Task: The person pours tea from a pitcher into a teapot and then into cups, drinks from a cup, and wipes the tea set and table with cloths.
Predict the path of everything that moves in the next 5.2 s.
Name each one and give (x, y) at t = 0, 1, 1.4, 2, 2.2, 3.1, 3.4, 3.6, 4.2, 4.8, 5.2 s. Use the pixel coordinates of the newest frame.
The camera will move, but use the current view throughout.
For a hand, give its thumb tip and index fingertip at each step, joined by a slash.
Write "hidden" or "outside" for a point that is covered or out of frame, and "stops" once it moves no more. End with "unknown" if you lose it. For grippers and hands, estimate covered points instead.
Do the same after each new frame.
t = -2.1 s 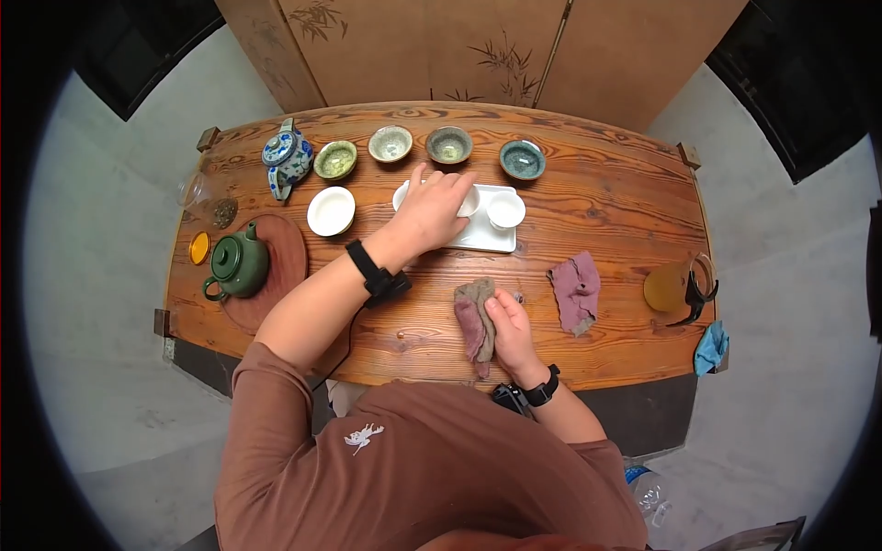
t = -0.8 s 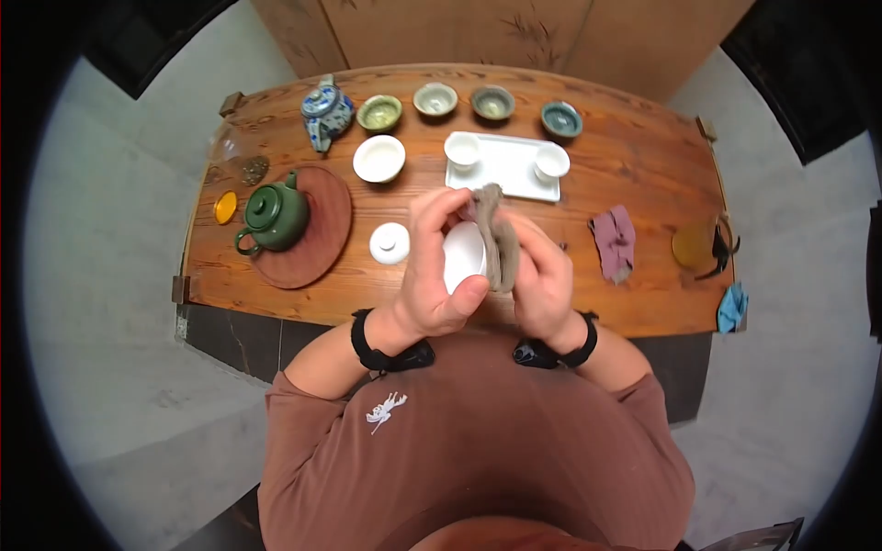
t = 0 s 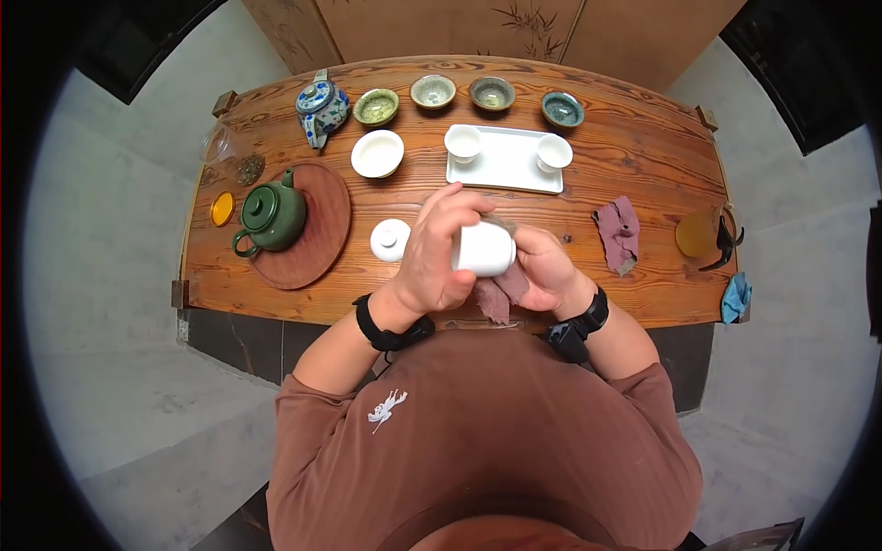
small white teacup: (484, 249) (487, 231) (502, 202) (517, 147) (516, 147) stops
small white teacup: (554, 153) (554, 153) (554, 153) (554, 153) (554, 153) (554, 153) (554, 153) (557, 153) (599, 241) (601, 293) (605, 280)
brown and pink cloth: (502, 282) (507, 221) (539, 265) (647, 247) (645, 245) (644, 243) (645, 244) (643, 245) (627, 253) (621, 254) (586, 326)
left hand: (475, 278)/(475, 216) (492, 241)/(482, 186) (528, 227)/(493, 164) (523, 163)/(535, 114) (523, 164)/(529, 113) (490, 169)/(499, 128) (549, 180)/(561, 133) (561, 176)/(568, 127) (599, 272)/(628, 192) (589, 318)/(627, 252) (588, 327)/(614, 236)
right hand: (499, 219)/(463, 222) (518, 202)/(488, 201) (547, 227)/(517, 249) (669, 233)/(653, 233) (663, 230)/(649, 230) (662, 233)/(650, 231) (662, 233)/(649, 229) (662, 235)/(645, 219) (626, 261)/(636, 239) (631, 247)/(595, 229) (608, 253)/(564, 265)

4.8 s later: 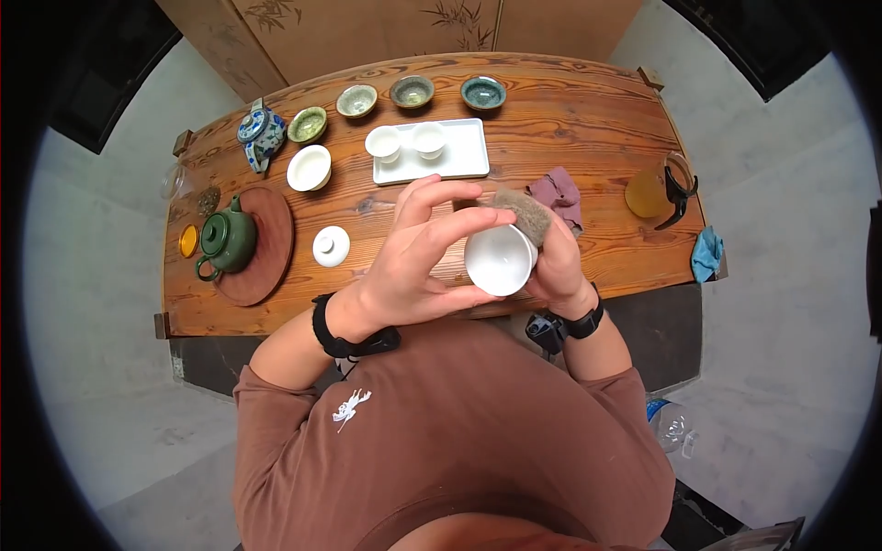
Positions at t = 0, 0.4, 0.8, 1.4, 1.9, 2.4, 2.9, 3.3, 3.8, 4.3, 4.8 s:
small white teacup: (500, 259) (499, 245) (472, 230) (492, 263) (495, 266) (519, 248) (517, 232) (527, 218) (517, 192) (471, 134) (470, 133)
brown and pink cloth: (522, 216) (498, 298) (519, 262) (508, 216) (511, 219) (527, 204) (525, 195) (542, 194) (548, 198) stops
left hand: (492, 288)/(496, 208) (487, 296)/(480, 194) (484, 260)/(474, 190) (495, 311)/(479, 263) (497, 312)/(482, 260) (448, 241)/(421, 221) (438, 250)/(424, 250) (485, 252)/(486, 206) (516, 218)/(523, 163) (465, 149)/(472, 113) (467, 150)/(471, 115)
right hand: (531, 207)/(489, 196) (512, 219)/(461, 238) (515, 254)/(499, 237) (537, 220)/(494, 198) (541, 221)/(498, 201) (562, 205)/(516, 185) (553, 200)/(512, 188) (563, 192)/(532, 175) (563, 190)/(548, 183) stops

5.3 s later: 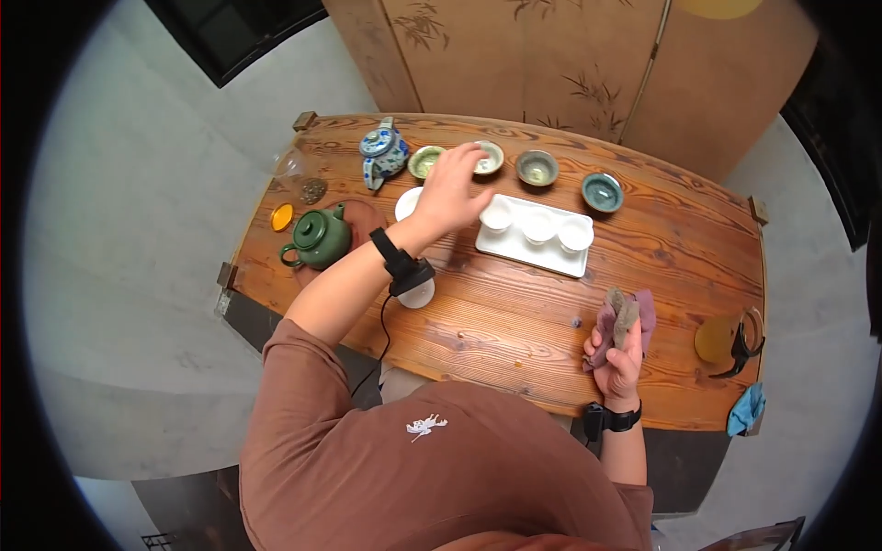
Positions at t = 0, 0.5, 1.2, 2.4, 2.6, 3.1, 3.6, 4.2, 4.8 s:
brown and pink cloth: (615, 325) (591, 329) (594, 332) (427, 301) (427, 309) (424, 335) (422, 361) (401, 344) (408, 333)
blue floral teapot lid: (378, 142) (380, 138) (380, 133) (436, 340) (429, 336) (416, 417) (415, 315) (423, 288) (436, 310)
left hand: (490, 190)/(485, 154) (382, 145)/(364, 128) (371, 132)/(364, 126) (404, 346)/(405, 316) (399, 347)/(399, 323) (378, 419)/(394, 404) (387, 341)/(380, 303) (405, 316)/(385, 288) (410, 352)/(399, 335)
right hand: (611, 348)/(621, 299) (588, 343)/(591, 304) (612, 329)/(600, 299) (427, 307)/(433, 284) (423, 313)/(424, 297) (400, 378)/(388, 377) (440, 323)/(396, 330) (416, 347)/(398, 342) (409, 337)/(414, 319)

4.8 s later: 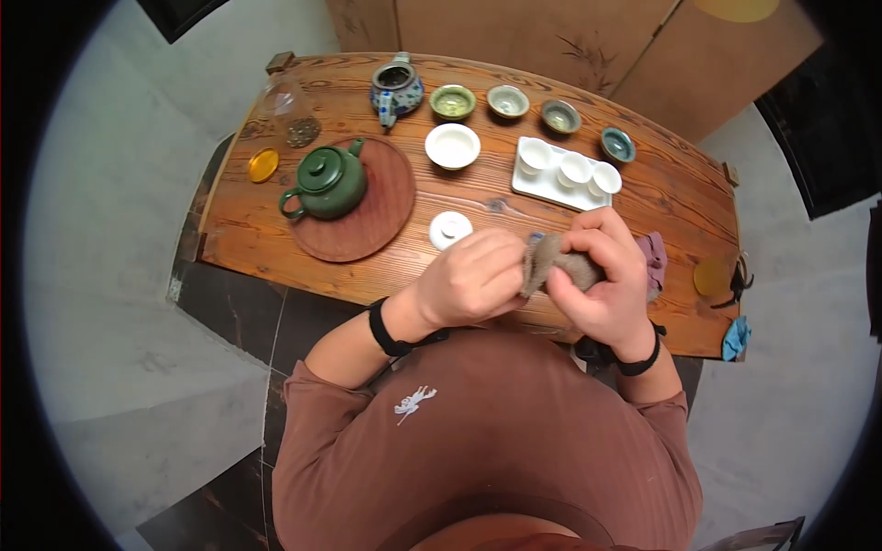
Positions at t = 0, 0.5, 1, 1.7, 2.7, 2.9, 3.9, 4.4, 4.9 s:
brown and pink cloth: (554, 263) (592, 275) (612, 298) (633, 292) (625, 284) (658, 229) (607, 217) (530, 249) (546, 242)
blue floral teapot lid: (535, 244) (436, 114) (399, 71) (394, 76) (421, 53) (488, 101) (573, 278) (576, 319) (559, 314)
blue floral teapot: (397, 91) (397, 91) (397, 91) (399, 90) (437, 72) (507, 130) (579, 294) (569, 336) (556, 331)
left hand: (522, 291)/(520, 271) (420, 125)/(422, 106) (389, 71)/(390, 60) (383, 89)/(369, 94) (387, 79)/(390, 95) (429, 127)/(440, 144) (514, 262)/(516, 280) (512, 284)/(519, 287) (495, 270)/(502, 261)
right hand: (553, 268)/(564, 247) (596, 273)/(590, 268) (621, 289)/(612, 284) (650, 286)/(634, 270) (651, 267)/(627, 263) (673, 230)/(662, 207) (624, 203)/(589, 202) (536, 229)/(512, 264) (573, 236)/(522, 251)

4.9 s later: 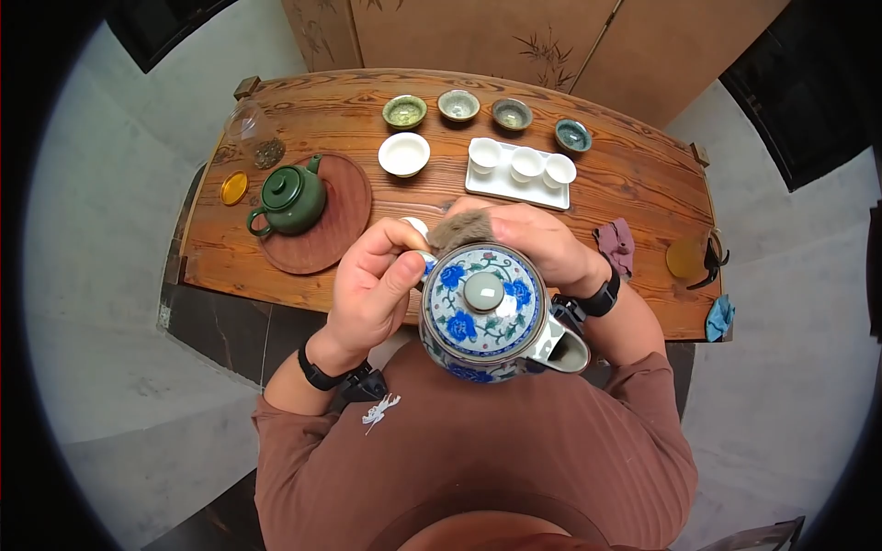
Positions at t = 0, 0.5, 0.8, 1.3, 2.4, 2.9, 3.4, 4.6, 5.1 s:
brown and pink cloth: (462, 230) (507, 216) (550, 216) hidden (503, 230) (528, 280) (600, 190) (561, 272) (564, 268)
blue floral teapot lid: (482, 299) (461, 263) (472, 240) (493, 258) (490, 182) (497, 183) (502, 198) (364, 79) (338, 81)
blue floral teapot: (485, 317) (469, 283) (482, 261) (485, 281) (493, 199) (513, 212) (518, 229) (372, 93) (346, 93)
left hand: (412, 261)/(422, 253) (391, 237)/(385, 226) (393, 223)/(390, 213) (413, 246)/(398, 236) (413, 210)/(401, 207) (414, 209)/(414, 202) (425, 215)/(422, 210) (334, 89)/(331, 99) (317, 92)/(317, 103)
right hand: (486, 221)/(441, 241) (527, 236)/(488, 204) (547, 227)/(519, 194) (518, 204)/(493, 201) (456, 282)/(446, 252) (505, 287)/(511, 289) (595, 199)/(567, 168) (589, 246)/(553, 235) (590, 252)/(556, 240)

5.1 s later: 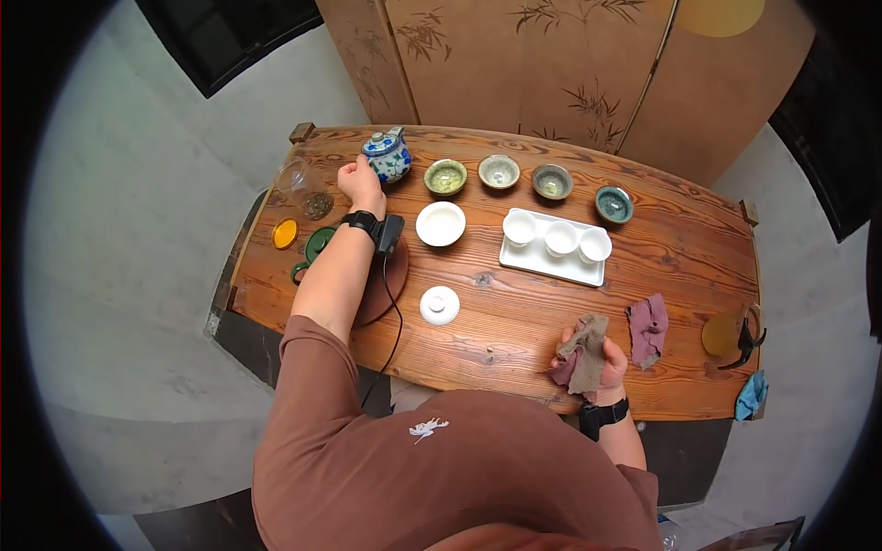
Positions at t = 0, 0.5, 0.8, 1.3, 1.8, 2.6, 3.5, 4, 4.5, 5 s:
brown and pink cloth: (582, 354) (580, 354) (581, 353) (580, 350) (584, 349) (537, 338) (503, 298) (478, 314) (480, 304) (484, 289)
yellow-green glazed tea bowl: (445, 178) (445, 178) (445, 178) (450, 173) (440, 161) (497, 328) (481, 307) (478, 270) (481, 326) (460, 268)
left hand: (361, 154)/(361, 164) (358, 161)/(358, 169) (360, 172)/(359, 176) (464, 179)/(441, 145) (456, 179)/(431, 144) (501, 376)/(498, 283) (429, 314)/(480, 253) (429, 260)/(470, 239) (452, 281)/(505, 279) (411, 249)/(469, 231)
right hand: (610, 340)/(578, 324) (607, 340)/(576, 326) (607, 339)/(576, 326) (603, 335)/(577, 321) (609, 328)/(579, 318) (518, 356)/(539, 322) (510, 298)/(505, 272) (473, 336)/(471, 326) (481, 315)/(485, 296) (485, 305)/(492, 286)

